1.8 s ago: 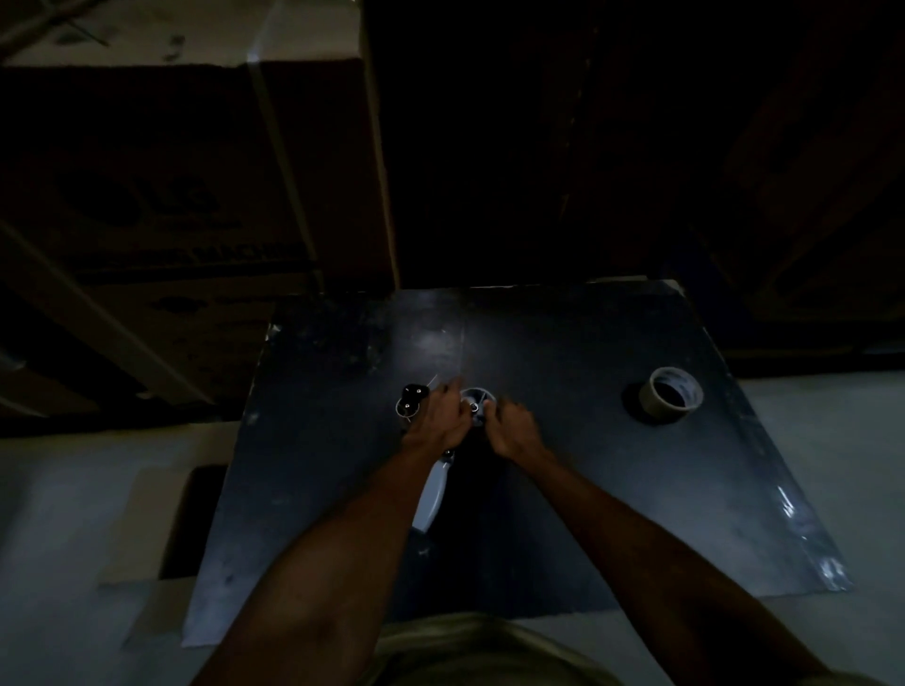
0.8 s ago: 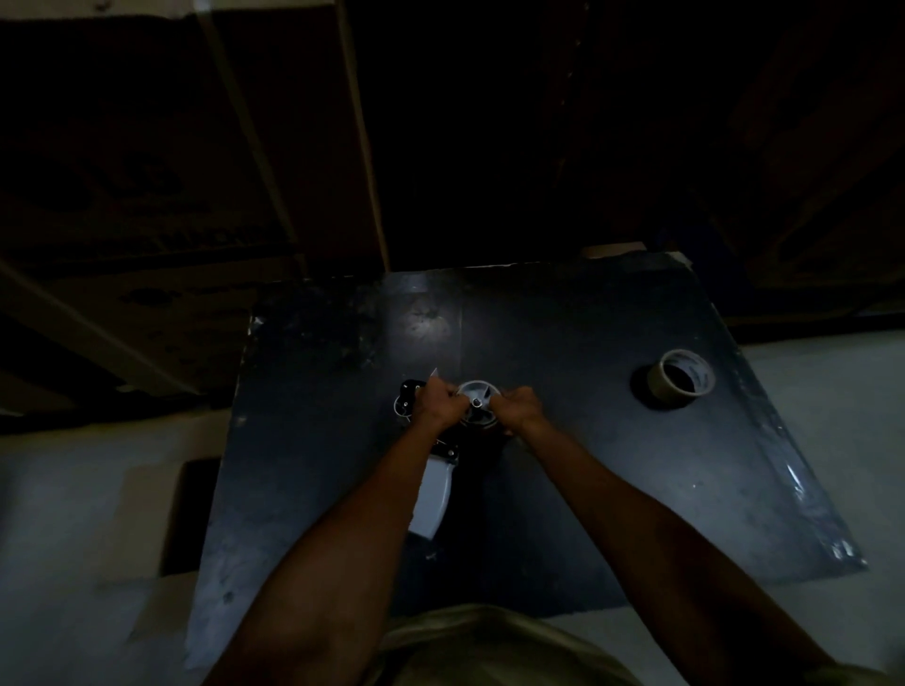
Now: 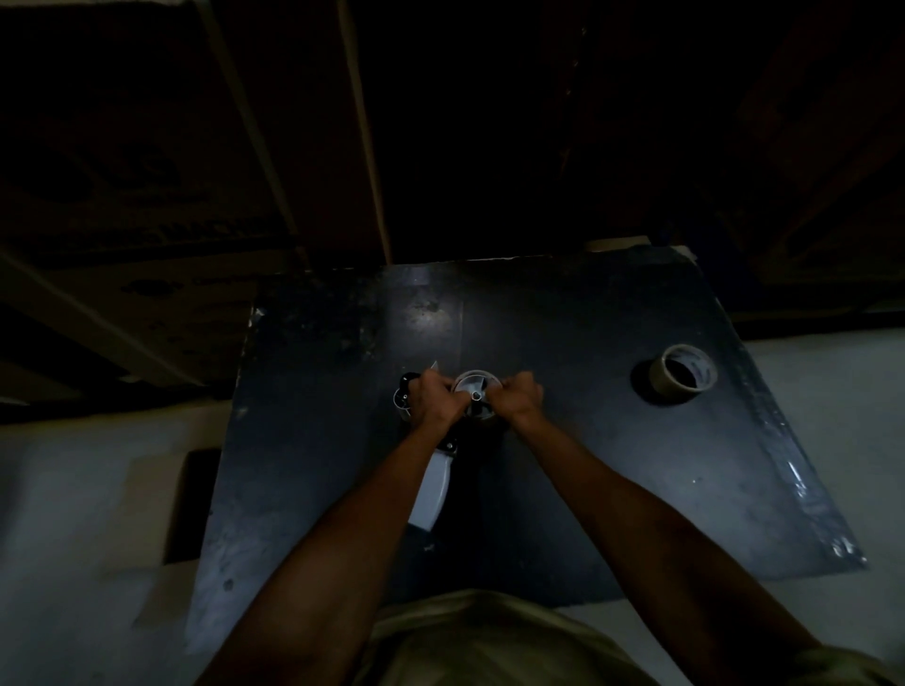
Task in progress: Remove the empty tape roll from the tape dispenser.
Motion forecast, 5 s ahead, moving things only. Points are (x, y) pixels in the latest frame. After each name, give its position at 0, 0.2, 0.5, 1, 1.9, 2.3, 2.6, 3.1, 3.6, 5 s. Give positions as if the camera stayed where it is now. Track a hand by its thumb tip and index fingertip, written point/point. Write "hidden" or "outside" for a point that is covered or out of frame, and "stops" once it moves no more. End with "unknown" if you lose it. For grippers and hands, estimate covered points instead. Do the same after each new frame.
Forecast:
empty tape roll with red inner label: (477, 396) (477, 395) (478, 399) (479, 396) (477, 395) (473, 394) (478, 394) (480, 393) (484, 398) (513, 385)
left hand: (467, 395)/(459, 396) (461, 389)/(456, 398) (461, 397)/(459, 405) (465, 396)/(455, 404) (441, 400)/(459, 394) (428, 395)/(457, 393) (431, 395)/(462, 395) (429, 397)/(458, 397) (433, 391)/(458, 393) (461, 393)/(470, 395)
right hand: (490, 387)/(493, 404) (487, 391)/(490, 402) (490, 395)/(494, 404) (484, 388)/(501, 403) (467, 423)/(485, 383) (462, 421)/(477, 381) (465, 417)/(481, 383) (464, 416)/(481, 379) (469, 422)/(485, 381) (502, 409)/(523, 372)

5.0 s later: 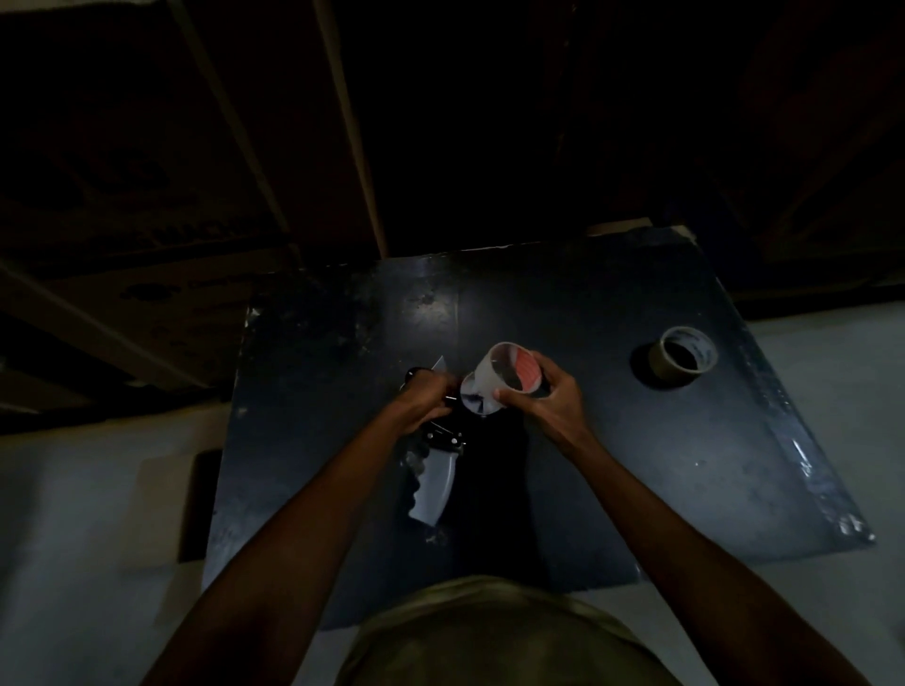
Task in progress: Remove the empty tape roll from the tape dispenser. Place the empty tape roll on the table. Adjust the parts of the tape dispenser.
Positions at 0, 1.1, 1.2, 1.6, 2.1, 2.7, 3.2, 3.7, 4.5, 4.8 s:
grey-handled tape dispenser: (445, 427) (448, 426) (448, 426) (452, 428) (447, 427) (446, 430) (444, 431) (482, 403) (533, 342) (558, 337)
empty tape roll with red inner label: (508, 373) (725, 472) (753, 481) (769, 492) (764, 485) stops
left hand: (457, 384)/(466, 386) (463, 394)/(474, 390) (465, 393)/(472, 390) (470, 391)/(466, 391) (427, 401)/(435, 387) (382, 444)/(389, 433) (388, 453)/(397, 443) (434, 430)/(445, 430) (480, 378)/(476, 365) (476, 367)/(457, 344)
right hand: (497, 398)/(517, 361) (701, 479)/(747, 463) (726, 484)/(767, 475) (734, 490)/(804, 480) (577, 465)/(603, 433) (429, 458)/(431, 465) (423, 449)/(422, 471) (472, 424)/(470, 434) (544, 380)/(521, 399) (576, 365)/(549, 380)

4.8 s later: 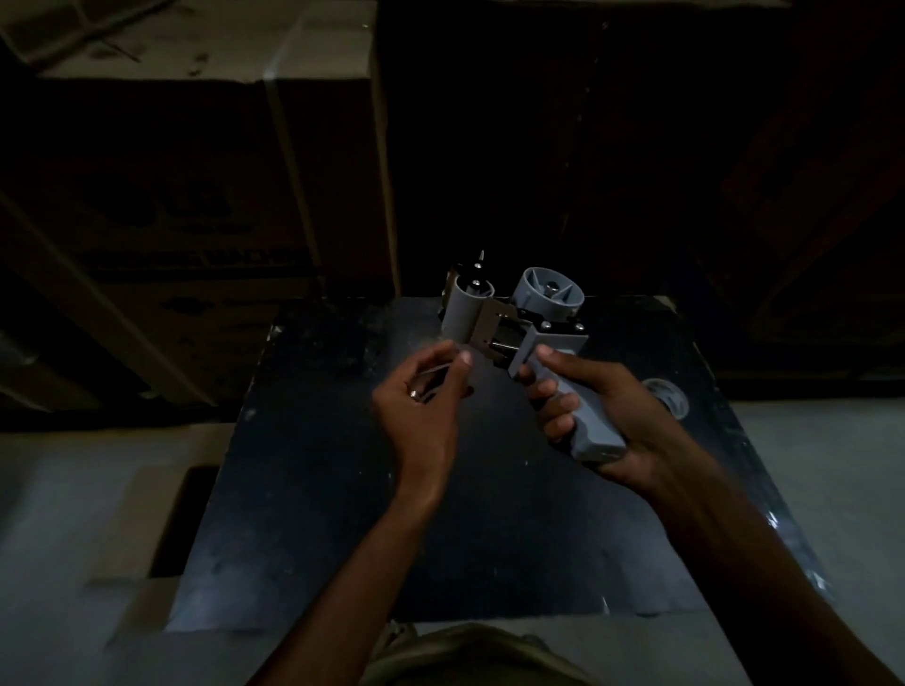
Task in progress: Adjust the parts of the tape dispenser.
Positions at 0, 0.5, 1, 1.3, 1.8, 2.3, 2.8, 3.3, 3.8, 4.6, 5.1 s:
grey-handled tape dispenser: (526, 332) (554, 323) (552, 322) (552, 322) (571, 306) (606, 287) (617, 280) (611, 273) (611, 286) (539, 385) (556, 393)
left hand: (463, 361)/(451, 343) (484, 344)/(461, 328) (498, 347)/(497, 352) (500, 325)/(501, 350) (498, 328)/(508, 357) (505, 332)/(514, 356) (507, 334)/(504, 365) (504, 338)/(512, 373) (477, 362)/(505, 388) (429, 422)/(455, 429) (454, 427)/(480, 437)
right hand: (537, 353)/(518, 368) (541, 354)/(527, 370) (530, 363)/(517, 379) (522, 369)/(513, 388) (517, 374)/(514, 388) (529, 367)/(531, 378) (528, 368)/(525, 381) (524, 361)/(518, 374) (527, 370)/(520, 386) (496, 440)/(501, 451) (512, 440)/(517, 464)

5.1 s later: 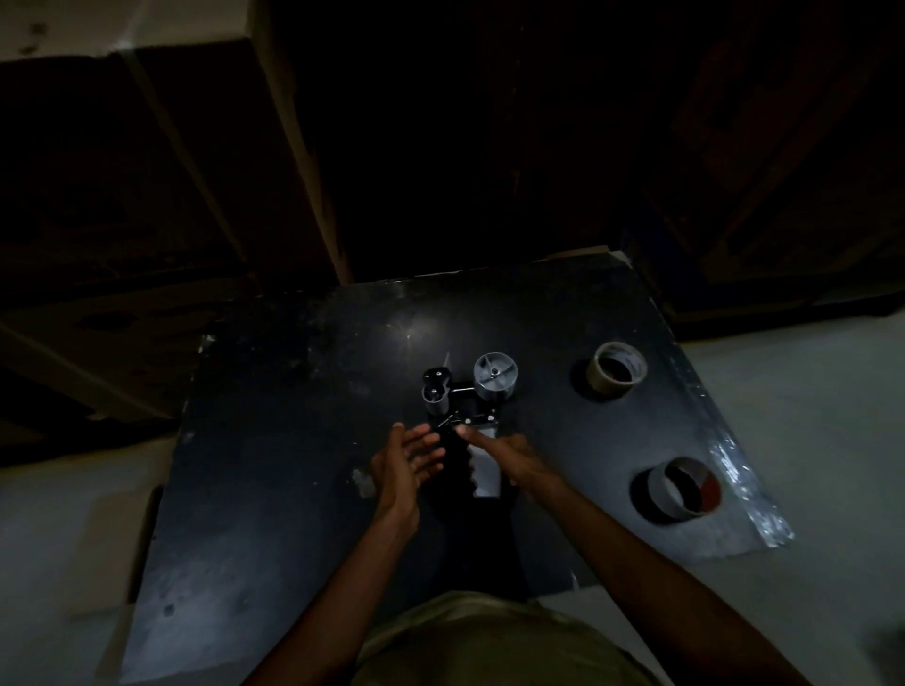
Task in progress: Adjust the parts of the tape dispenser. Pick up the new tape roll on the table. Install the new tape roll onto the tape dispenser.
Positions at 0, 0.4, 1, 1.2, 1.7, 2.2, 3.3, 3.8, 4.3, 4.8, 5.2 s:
brown packing tape roll: (615, 369) (619, 369) (606, 383) (586, 385) (548, 400) (543, 384) (541, 393) (536, 407) (547, 421) (529, 392) (508, 381)
left hand: (402, 427)/(433, 432) (425, 436)/(455, 443) (460, 435)/(486, 446) (503, 433)/(515, 432) (533, 414)/(526, 397) (525, 393)/(516, 359) (520, 393)/(510, 367) (505, 384)/(497, 371) (511, 401)/(510, 389) (485, 383)/(493, 383) (466, 384)/(473, 384)
right hand: (466, 430)/(474, 454) (585, 397)/(614, 374) (601, 402)/(599, 400) (587, 384)/(584, 394) (553, 378)/(542, 392) (547, 371)/(536, 378) (542, 373)/(531, 374) (532, 404)/(523, 381) (537, 366)/(531, 407) (503, 422)/(523, 374) (503, 411)/(504, 362)

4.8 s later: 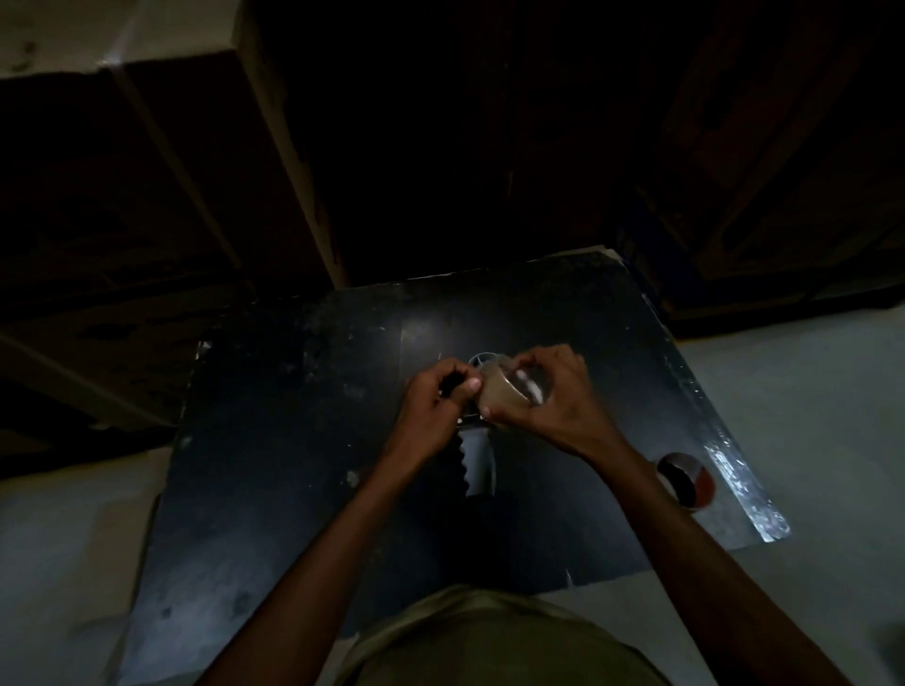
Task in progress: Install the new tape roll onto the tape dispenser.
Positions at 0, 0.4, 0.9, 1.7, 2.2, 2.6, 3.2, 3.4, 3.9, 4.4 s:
brown packing tape roll: (512, 389) (494, 382) (488, 345) (487, 360) (484, 365) (487, 366) (487, 371) stops
left hand: (472, 382)/(480, 382) (455, 384)/(461, 383) (432, 360)/(437, 347) (489, 385)/(476, 340) (489, 393)/(474, 351) (493, 390)/(479, 352) (494, 393)/(476, 362) (492, 397)/(475, 365) (490, 398)/(474, 361) (491, 398)/(465, 365)
right hand: (489, 420)/(510, 372) (491, 409)/(492, 362) (484, 373)/(486, 320) (499, 388)/(491, 344) (495, 397)/(500, 358) (493, 399)/(499, 360) (493, 403)/(500, 364) (493, 399)/(498, 363) (493, 404)/(497, 365) (494, 409)/(502, 369)

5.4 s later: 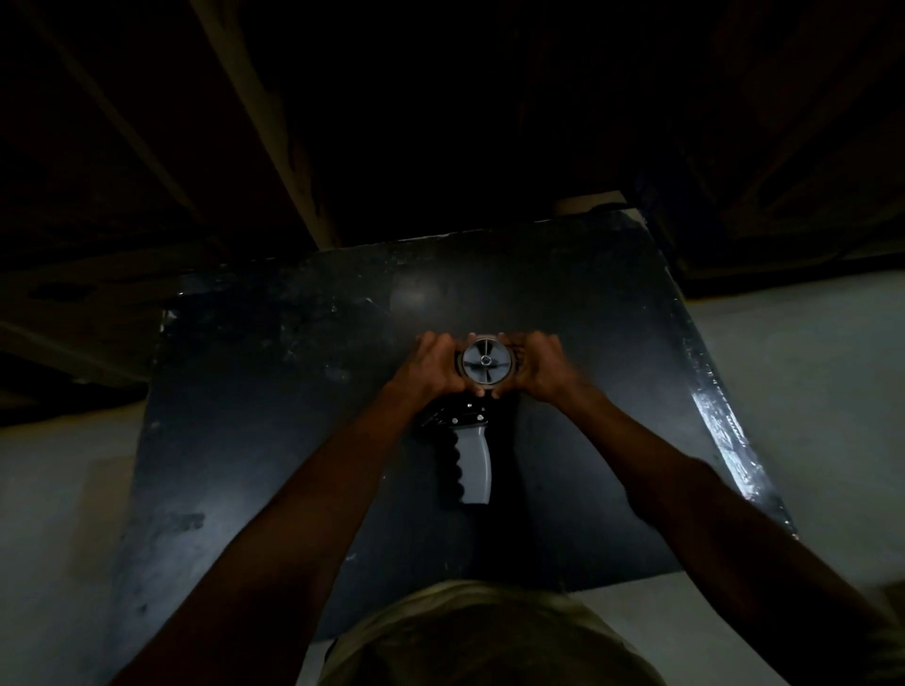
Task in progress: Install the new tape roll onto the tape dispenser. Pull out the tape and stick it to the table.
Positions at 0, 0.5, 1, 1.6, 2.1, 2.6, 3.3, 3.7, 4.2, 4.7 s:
grey-handled tape dispenser: (462, 407) (462, 407) (459, 404) (461, 402) (458, 400) (480, 389) (466, 390) (466, 387) (467, 388) (476, 390)
brown packing tape roll: (486, 362) (479, 361) (480, 366) (478, 364) (477, 360) (503, 349) stops
left hand: (487, 395)/(467, 355) (456, 395)/(442, 331) (459, 386)/(444, 357) (447, 385)/(441, 378) (436, 396)/(434, 394) (409, 421)/(409, 417) (402, 379)/(393, 377) (397, 379)/(390, 377) (396, 382)/(390, 382) (399, 389)/(393, 385)
right hand: (490, 403)/(495, 358) (505, 400)/(524, 332) (472, 446)/(474, 445) (450, 452)/(479, 429) (452, 437)/(479, 421) (467, 421)/(496, 409) (442, 417)/(450, 381) (438, 404)/(452, 391) (441, 394)/(456, 396) (461, 421)/(492, 419)

